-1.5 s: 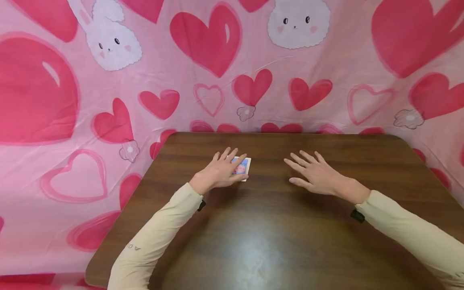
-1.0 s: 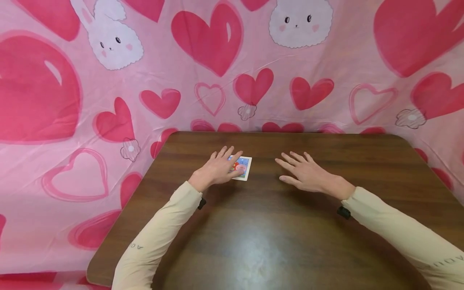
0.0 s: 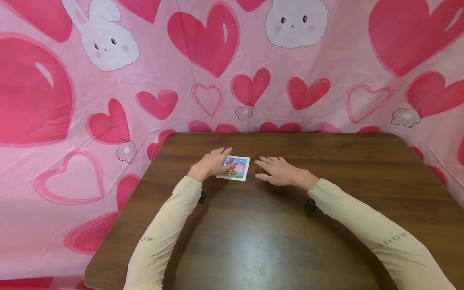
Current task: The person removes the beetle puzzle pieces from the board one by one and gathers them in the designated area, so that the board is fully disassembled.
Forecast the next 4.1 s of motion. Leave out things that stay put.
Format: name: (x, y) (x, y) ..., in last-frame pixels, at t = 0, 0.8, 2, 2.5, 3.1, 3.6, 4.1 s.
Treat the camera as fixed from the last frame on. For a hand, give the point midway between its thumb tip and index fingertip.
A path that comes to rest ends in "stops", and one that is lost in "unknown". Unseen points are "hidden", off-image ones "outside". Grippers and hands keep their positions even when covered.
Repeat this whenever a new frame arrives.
white-framed beetle puzzle board: (233, 168) (233, 168) (239, 171) (240, 172) (246, 174) (256, 177) (266, 178)
left hand: (233, 158) (225, 168) (230, 173) (230, 173) (236, 176) unknown
right hand: (256, 170) (248, 176) (250, 176) (253, 178) (260, 181) (271, 183) (280, 186)

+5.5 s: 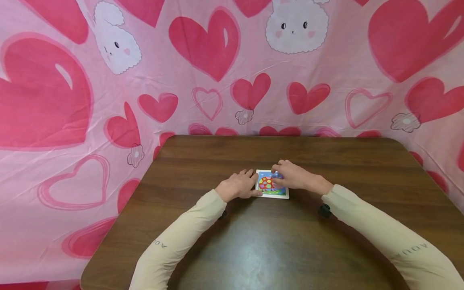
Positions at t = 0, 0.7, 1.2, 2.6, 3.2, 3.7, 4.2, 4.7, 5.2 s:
blue corner puzzle piece with red-yellow tab: (263, 176) (263, 176) (263, 176) (263, 175) (263, 173) (278, 171) (294, 170) (305, 172) (306, 172)
right hand: (273, 180) (265, 179) (264, 180) (264, 177) (264, 172) (279, 169) (296, 169) (307, 172) (301, 168)

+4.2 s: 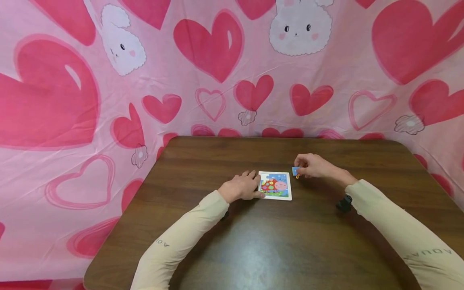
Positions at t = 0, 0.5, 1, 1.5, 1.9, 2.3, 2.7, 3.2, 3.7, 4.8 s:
blue corner puzzle piece with red-yellow tab: (297, 172) (307, 173) stops
right hand: (298, 171) (310, 174) (304, 170) (289, 173) (281, 177) (276, 180) stops

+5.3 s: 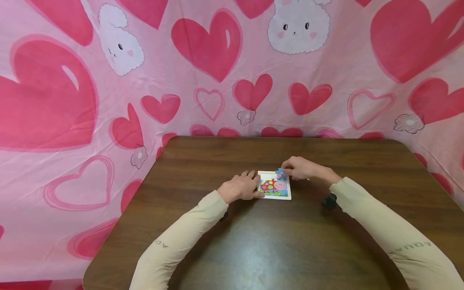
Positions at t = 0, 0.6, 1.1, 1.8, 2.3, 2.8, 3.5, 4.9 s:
blue sky edge puzzle piece: (282, 172) (302, 171) (319, 173) stops
right hand: (284, 174) (306, 171) (321, 172) (322, 172) (305, 170) (292, 174) (284, 179) (282, 177)

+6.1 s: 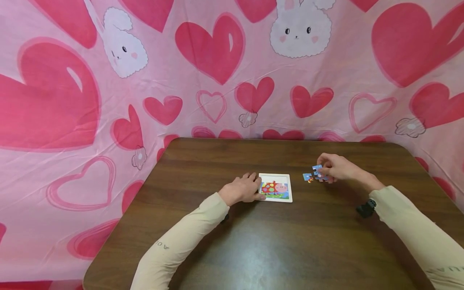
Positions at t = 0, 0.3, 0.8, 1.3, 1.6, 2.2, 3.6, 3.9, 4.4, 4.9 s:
blue sky corner puzzle piece: (318, 169) (328, 171) (338, 176) stops
right hand: (321, 170) (331, 170) (342, 176) (335, 175) (321, 175) (298, 177) (269, 188) stops

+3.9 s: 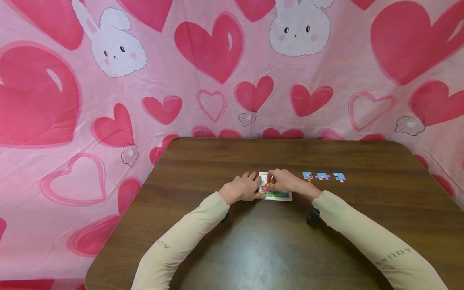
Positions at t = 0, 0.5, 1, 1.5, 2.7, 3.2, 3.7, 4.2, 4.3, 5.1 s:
red spotted edge puzzle piece: (265, 186) (266, 186) (266, 184) (271, 183) (302, 183) (310, 185) stops
right hand: (268, 187) (269, 185) (267, 188) (271, 187) (305, 186) (314, 187) (313, 188) (308, 185) (304, 183) (281, 186)

